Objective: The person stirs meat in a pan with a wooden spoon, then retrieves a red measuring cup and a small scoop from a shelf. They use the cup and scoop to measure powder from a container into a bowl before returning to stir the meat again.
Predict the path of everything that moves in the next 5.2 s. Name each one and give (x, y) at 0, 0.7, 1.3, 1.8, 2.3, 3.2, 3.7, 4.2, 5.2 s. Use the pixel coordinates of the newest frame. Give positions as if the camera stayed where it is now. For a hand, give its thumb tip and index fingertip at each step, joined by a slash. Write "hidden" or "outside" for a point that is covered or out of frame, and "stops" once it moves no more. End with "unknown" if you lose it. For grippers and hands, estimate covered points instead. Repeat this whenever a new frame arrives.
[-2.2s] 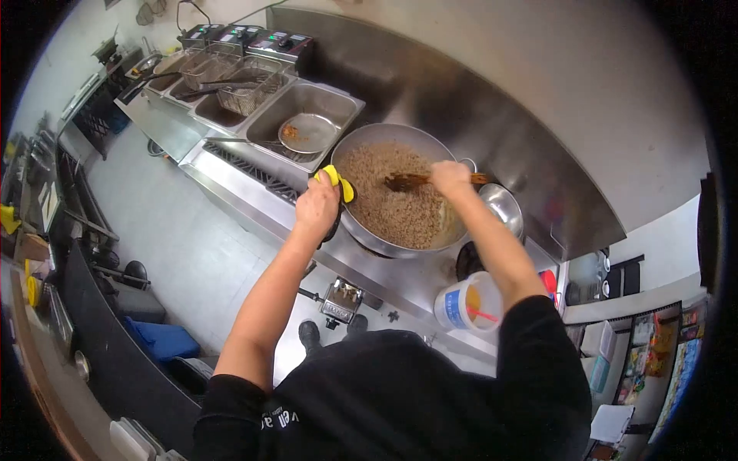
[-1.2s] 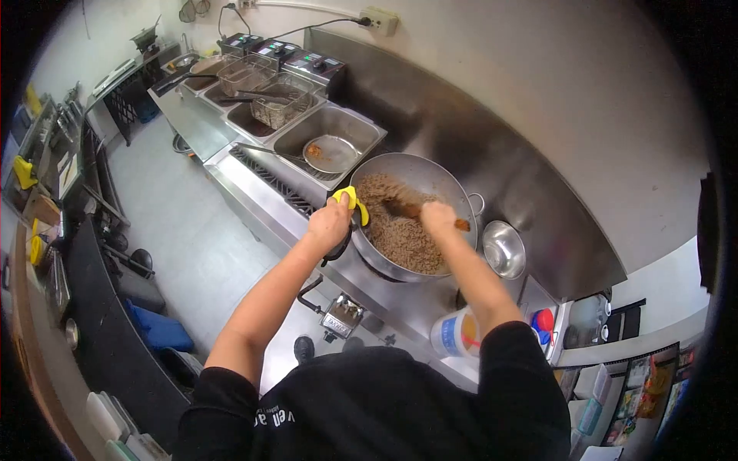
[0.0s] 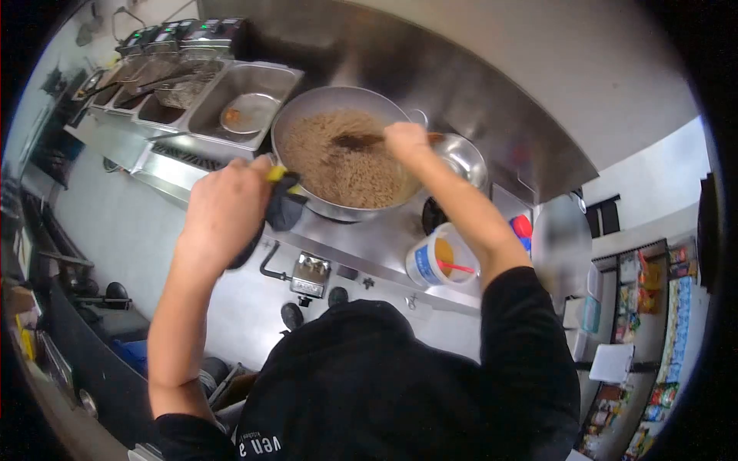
wooden spoon: (381, 141) (398, 128) (375, 164) (381, 120) (390, 165) (383, 189) (393, 127) (405, 188) (376, 142)
gray and yellow cloth: (280, 202) (276, 177) (272, 187) (272, 175) (275, 169) (274, 166) (265, 171) (276, 175) (268, 184)
left hand: (265, 180)/(260, 169) (278, 152)/(270, 147) (276, 162)/(268, 151) (276, 150)/(259, 144) (276, 148)/(264, 144) (277, 149)/(263, 145) (267, 150)/(250, 145) (278, 153)/(264, 149) (270, 159)/(257, 153)
right hand: (392, 137)/(394, 139) (415, 124)/(418, 126) (403, 167)/(404, 169) (395, 112)/(396, 113) (422, 167)/(422, 167) (397, 194)/(398, 193) (404, 118)/(405, 120) (425, 183)/(428, 184) (383, 143)/(384, 145)

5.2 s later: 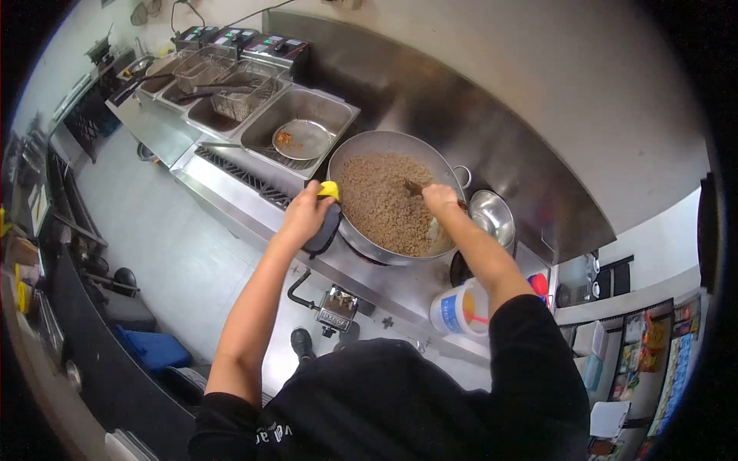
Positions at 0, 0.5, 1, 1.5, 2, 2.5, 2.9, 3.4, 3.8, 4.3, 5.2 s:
wooden spoon: (424, 192) (426, 205) (418, 222) (433, 252) (433, 252) (433, 252) (433, 252) (433, 252) (433, 252) (433, 252) (435, 235)
gray and yellow cloth: (326, 218) (265, 227) (279, 235) (314, 270) (281, 281) (241, 287) (246, 293) (246, 294) (272, 272) (315, 278) (334, 208)
left hand: (332, 195)/(319, 185) (238, 200)/(264, 189) (329, 231)/(319, 190) (302, 227)/(326, 230) (229, 263)/(238, 274) (170, 284)/(183, 282) (181, 293)/(191, 289) (174, 287)/(182, 292) (246, 277)/(239, 268) (278, 270)/(272, 252) (340, 197)/(323, 184)
right hand: (431, 195)/(431, 197) (438, 202)/(439, 204) (445, 254)/(446, 253) (391, 265)/(395, 234) (321, 259)/(317, 255) (326, 220)/(295, 226) (290, 257)/(286, 250) (315, 278)/(311, 262) (290, 249)/(299, 247) (318, 256)/(313, 244) (457, 236)/(458, 235)

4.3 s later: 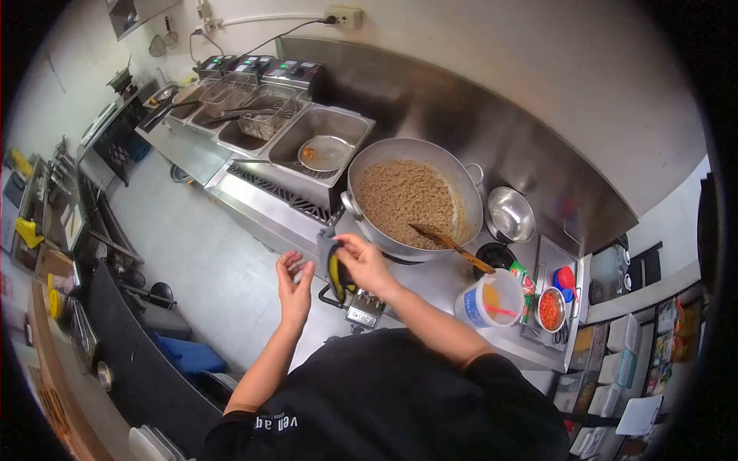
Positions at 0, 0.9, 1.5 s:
wooden spoon: (452, 245) (447, 227) (444, 191)
gray and yellow cloth: (334, 265) (352, 208) (351, 184)
left hand: (302, 260)/(297, 246) (358, 197)/(341, 187) (349, 185)/(344, 175)
right hand: (336, 245)/(332, 236) (466, 224)/(468, 224) (455, 185)/(459, 185)

